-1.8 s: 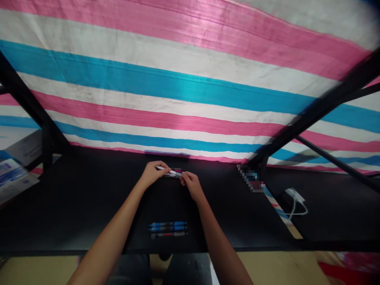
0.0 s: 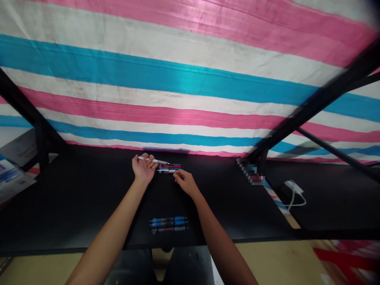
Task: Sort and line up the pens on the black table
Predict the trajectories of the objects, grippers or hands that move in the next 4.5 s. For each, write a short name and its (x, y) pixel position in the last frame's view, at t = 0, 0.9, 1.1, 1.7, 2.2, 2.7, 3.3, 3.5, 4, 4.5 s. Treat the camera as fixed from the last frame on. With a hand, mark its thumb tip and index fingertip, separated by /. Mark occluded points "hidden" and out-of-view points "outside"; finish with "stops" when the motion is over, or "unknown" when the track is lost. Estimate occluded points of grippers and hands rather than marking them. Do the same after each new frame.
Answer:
right hand: (175, 175)/(174, 178) (175, 174)/(174, 178) (175, 174)/(174, 178) (175, 174)/(174, 178) (175, 172)/(175, 178) (182, 166)/(176, 174) (179, 169)/(177, 174) stops

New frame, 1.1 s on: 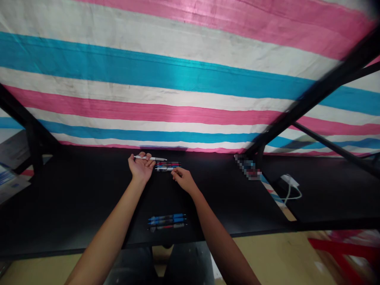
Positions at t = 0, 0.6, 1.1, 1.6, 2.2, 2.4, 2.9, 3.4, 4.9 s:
white pen: (150, 158) (151, 159) (151, 160) (152, 160) (151, 160) (153, 161) (153, 161) (153, 161) (169, 163)
left hand: (134, 153)/(141, 158) (136, 153)/(140, 158) (135, 153)/(140, 159) (136, 153)/(141, 159) (135, 153)/(142, 159) (137, 152)/(142, 159) (138, 153)/(142, 159) (137, 152)/(142, 159) (164, 159)/(162, 161)
right hand: (173, 172)/(172, 176) (173, 172)/(172, 176) (173, 171)/(173, 176) (180, 164)/(174, 172) (177, 167)/(175, 173) (177, 167)/(175, 173) (177, 167)/(175, 173) (176, 167)/(175, 173) (181, 165)/(179, 165)

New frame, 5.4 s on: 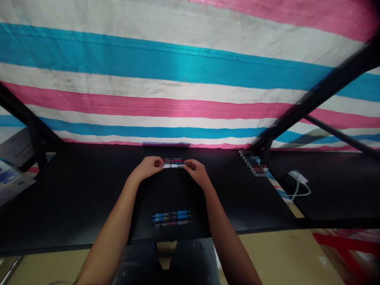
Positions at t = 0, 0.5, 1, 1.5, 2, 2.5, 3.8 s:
blue gel pen: (171, 214) (171, 214) (171, 214) (169, 213) (173, 187) (182, 183) (181, 176)
left hand: (163, 169)/(164, 167) (162, 171)/(163, 171) (162, 169)/(161, 170) (165, 163)/(164, 166) (174, 167)/(171, 171) (181, 181)/(179, 185) (182, 177)/(182, 178)
right hand: (184, 166)/(184, 164) (184, 172)/(184, 171) (182, 175)/(184, 175) (180, 210)/(178, 209) (181, 190)/(181, 191) (236, 155)/(237, 153) (238, 153)/(243, 152)

